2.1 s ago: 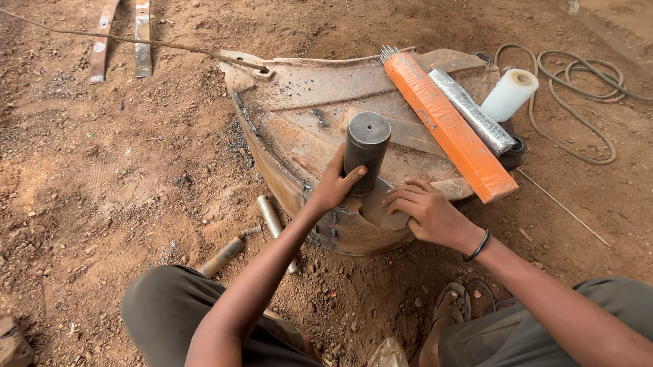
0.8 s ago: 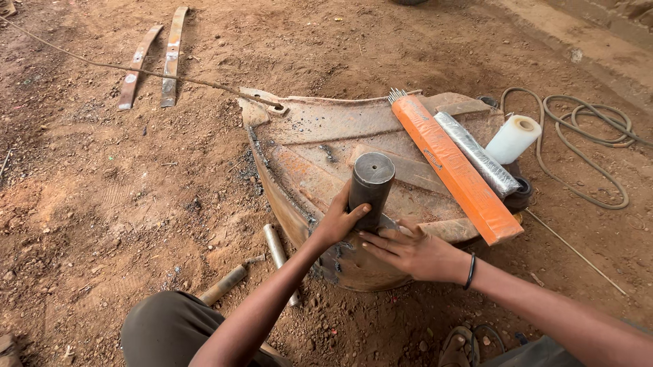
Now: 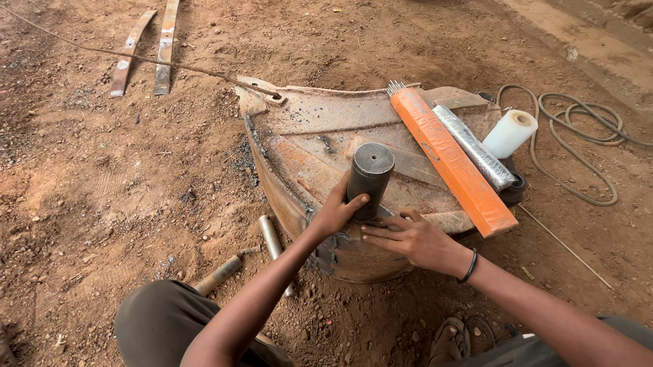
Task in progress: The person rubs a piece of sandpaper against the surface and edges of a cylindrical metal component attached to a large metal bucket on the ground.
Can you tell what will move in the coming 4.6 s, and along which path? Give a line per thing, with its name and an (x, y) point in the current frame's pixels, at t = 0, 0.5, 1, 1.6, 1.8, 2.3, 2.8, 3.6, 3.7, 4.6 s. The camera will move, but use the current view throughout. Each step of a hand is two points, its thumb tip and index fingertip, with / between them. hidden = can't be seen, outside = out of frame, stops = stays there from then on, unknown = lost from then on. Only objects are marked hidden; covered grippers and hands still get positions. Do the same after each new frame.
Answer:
right hand: (400, 237)/(366, 239) (397, 238)/(368, 240) (389, 239)/(361, 243) (379, 243)/(353, 243) (381, 244)/(353, 243) (369, 247)/(347, 241) (386, 239)/(372, 241) (393, 250)/(376, 236) (396, 239)/(384, 226) (379, 257)/(362, 249)

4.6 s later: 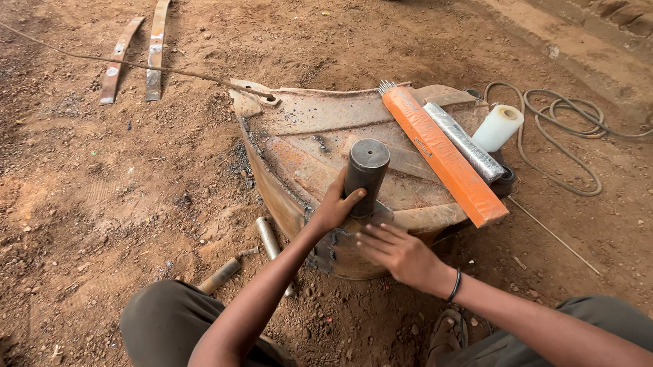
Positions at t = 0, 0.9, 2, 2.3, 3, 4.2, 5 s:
brown piece of sandpaper: (375, 226) (383, 230) (365, 223) (375, 221) (371, 224) (388, 219) (396, 213)
left hand: (365, 191)/(359, 161) (364, 190)/(355, 161) (363, 191)/(357, 166) (363, 192)/(355, 164) (366, 194)/(360, 163) (367, 191)/(362, 164) (380, 200)/(365, 162)
right hand: (375, 250)/(358, 243) (398, 250)/(373, 241) (359, 238)/(348, 224) (375, 232)/(363, 227) (376, 239)/(360, 230) (405, 230)/(384, 222) (413, 228)/(394, 206)

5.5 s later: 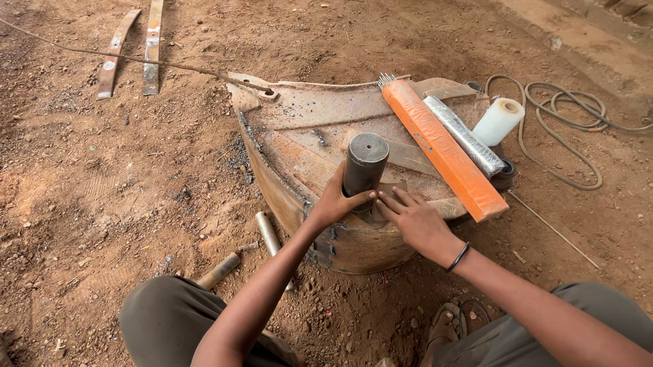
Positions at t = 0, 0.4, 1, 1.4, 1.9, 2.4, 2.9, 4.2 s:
brown piece of sandpaper: (387, 202) (387, 198) (385, 201) (386, 203) (386, 205) (421, 171) (380, 175) (387, 179)
left hand: (374, 195)/(360, 159) (373, 193)/(359, 158) (367, 153)/(355, 131) (373, 168)/(367, 122) (371, 171)/(370, 124) (383, 174)/(373, 123) (380, 175)/(370, 131) (382, 185)/(365, 128)
right hand: (404, 220)/(380, 199) (399, 215)/(377, 194) (399, 233)/(378, 202) (400, 226)/(379, 203) (398, 231)/(378, 203) (414, 175)/(416, 160) (373, 194)/(368, 171) (381, 167)/(374, 137)

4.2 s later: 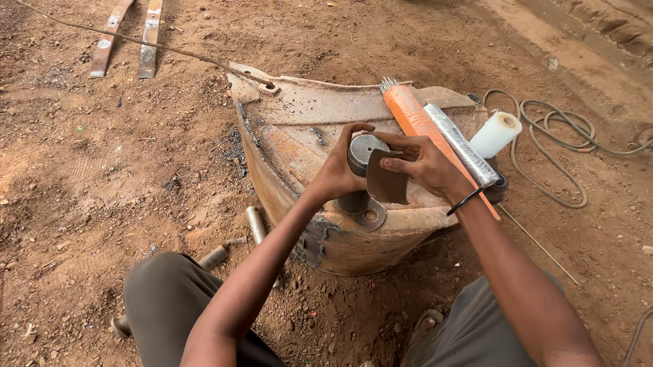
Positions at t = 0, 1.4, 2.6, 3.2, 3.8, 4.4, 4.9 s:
brown piece of sandpaper: (387, 178) (370, 184) (383, 184) (395, 170) (413, 156) (373, 173) (361, 150)
left hand: (382, 184)/(369, 126) (381, 178)/(366, 128) (380, 186)/(371, 128) (376, 187)/(372, 128) (376, 183)/(371, 137) (379, 180)/(370, 138) (377, 182)/(373, 152)
right hand: (383, 167)/(376, 135) (360, 175)/(371, 135) (374, 173)/(373, 133) (387, 152)/(381, 148) (410, 139)/(418, 137) (370, 156)/(364, 141) (362, 130)/(371, 118)

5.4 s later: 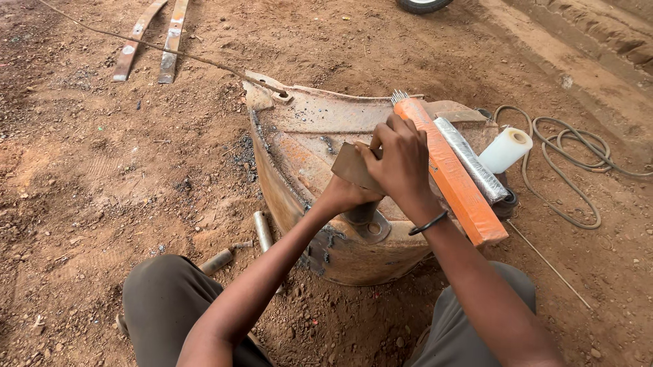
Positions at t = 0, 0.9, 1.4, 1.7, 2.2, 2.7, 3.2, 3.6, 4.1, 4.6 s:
steel cylindrical pin with flange: (364, 190) (362, 182) (367, 182) (368, 177) (363, 171) (328, 168) (334, 171) stops
brown piece of sandpaper: (357, 169) (448, 157) (426, 172) (433, 188) (447, 179) (413, 190) (416, 179) (405, 165) (366, 197) (368, 167)
left hand: (389, 191)/(383, 157) (349, 211)/(348, 187) (364, 202)/(354, 137) (389, 191)/(373, 149) (383, 165)/(359, 133) (318, 140)/(306, 132) (340, 153)/(335, 156) (348, 155)/(327, 169) stops
right hand: (361, 147)/(382, 149) (461, 128)/(472, 134) (458, 192)/(448, 166) (430, 198)/(433, 185) (441, 176)/(454, 162) (411, 199)/(411, 190) (402, 188)/(411, 173) (393, 178)/(401, 162) (362, 192)/(355, 182) (371, 171)/(368, 163)

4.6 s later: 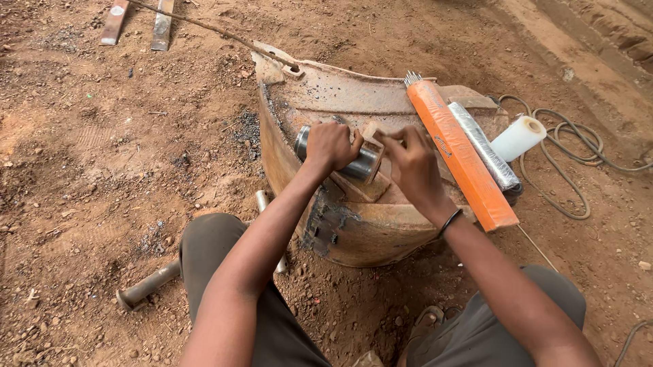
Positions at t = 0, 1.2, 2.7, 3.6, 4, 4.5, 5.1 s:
brown piece of sandpaper: (382, 149) (374, 169) (386, 168) (387, 173) (389, 170) (375, 199) (378, 194)
left hand: (361, 133)/(339, 149) (359, 133)/(339, 148) (358, 138)/(337, 153) (357, 140)/(338, 153) (354, 143)/(339, 152) stops
right hand: (384, 153)/(382, 145) (378, 178)/(384, 160) (373, 154)/(384, 159) (376, 158)/(389, 171) (384, 152)/(396, 162) (366, 178)/(377, 182) (373, 168)/(381, 180)

